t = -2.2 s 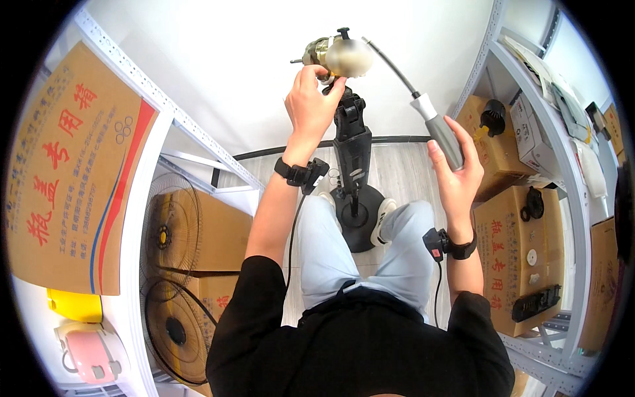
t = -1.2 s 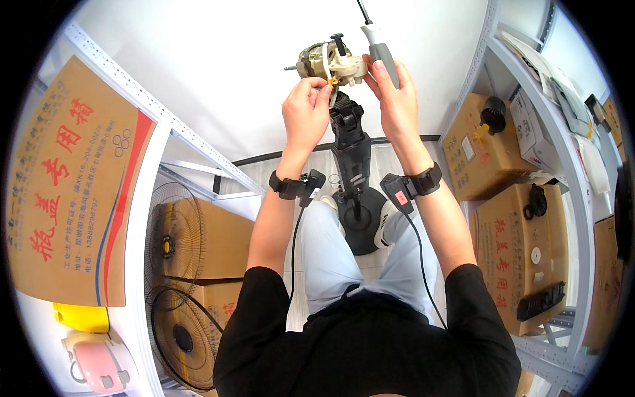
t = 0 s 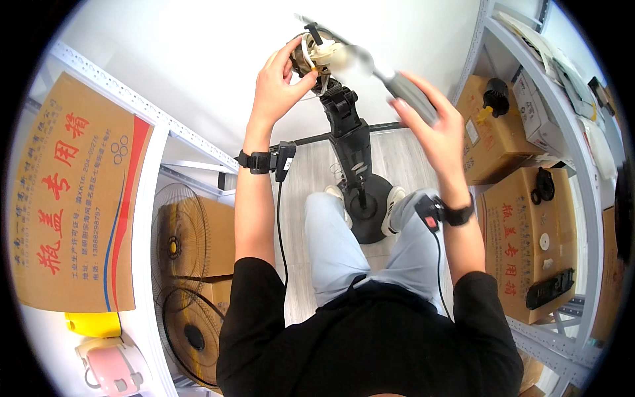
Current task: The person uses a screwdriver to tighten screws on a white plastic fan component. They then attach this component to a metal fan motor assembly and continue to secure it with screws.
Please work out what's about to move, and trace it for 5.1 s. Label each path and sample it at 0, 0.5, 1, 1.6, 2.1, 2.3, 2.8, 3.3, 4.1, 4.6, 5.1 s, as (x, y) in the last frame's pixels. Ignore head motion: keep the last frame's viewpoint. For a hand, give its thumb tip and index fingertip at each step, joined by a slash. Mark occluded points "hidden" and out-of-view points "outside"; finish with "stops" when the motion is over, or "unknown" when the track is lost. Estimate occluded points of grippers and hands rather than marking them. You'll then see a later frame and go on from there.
gray and white screwdriver: (382, 72) (401, 113) (391, 94) (395, 79) (389, 71) (388, 75) (381, 70) (382, 71) (383, 71) (376, 68) (377, 77)
left hand: (314, 76)/(301, 40) (316, 75)/(300, 39) (319, 76)/(303, 39) (331, 74)/(308, 39) stops
right hand: (397, 103)/(401, 80) (419, 144)/(426, 115) (416, 124)/(412, 95) (415, 92)/(427, 63) (417, 80)/(429, 60) (411, 81)/(421, 62) (401, 80)/(416, 52) (409, 81)/(417, 55) (405, 79)/(416, 60) (415, 87)/(414, 60) (404, 93)/(417, 68)

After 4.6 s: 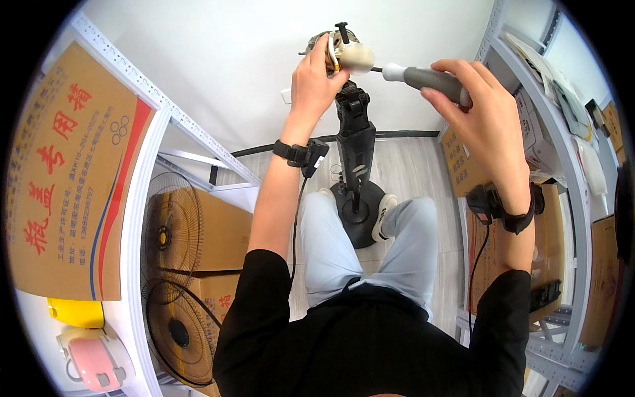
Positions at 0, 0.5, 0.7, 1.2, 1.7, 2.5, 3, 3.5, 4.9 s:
gray and white screwdriver: (402, 73) (401, 83) (403, 86) (399, 88) (395, 89) (398, 92) (395, 91) (394, 88) (391, 88)
right hand: (435, 95)/(438, 71) (424, 100)/(438, 79) (428, 101)/(439, 80) (424, 109)/(431, 82) (414, 112)/(424, 89) (423, 117)/(430, 92) (416, 121)/(427, 97) (418, 116)/(431, 93) (413, 112)/(411, 87)

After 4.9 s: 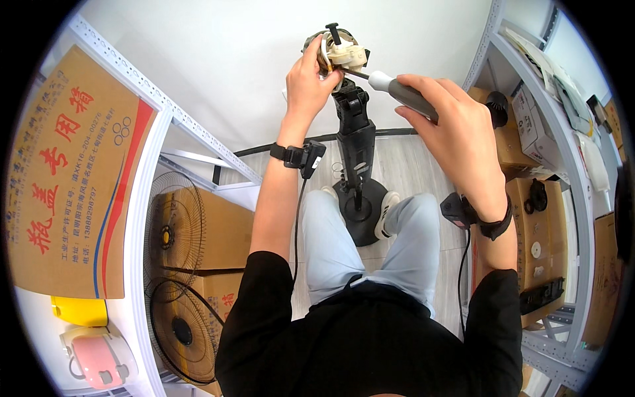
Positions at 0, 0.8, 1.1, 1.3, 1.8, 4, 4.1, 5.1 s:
gray and white screwdriver: (387, 84) (422, 105) (390, 131) (388, 131) (391, 136) (401, 44) stops
left hand: (339, 72)/(321, 38) (308, 80)/(303, 71) (299, 105)/(305, 103) (300, 109)/(305, 108) (314, 110)/(316, 101) (351, 60)/(328, 33) (351, 60)/(328, 33) (357, 49)/(358, 31)
right hand: (409, 108)/(407, 83) (444, 134)/(453, 109) (409, 156)/(416, 133) (406, 159)/(413, 135) (409, 162)/(416, 139) (420, 45)/(432, 34) (419, 44)/(431, 34) (422, 45)/(436, 26)

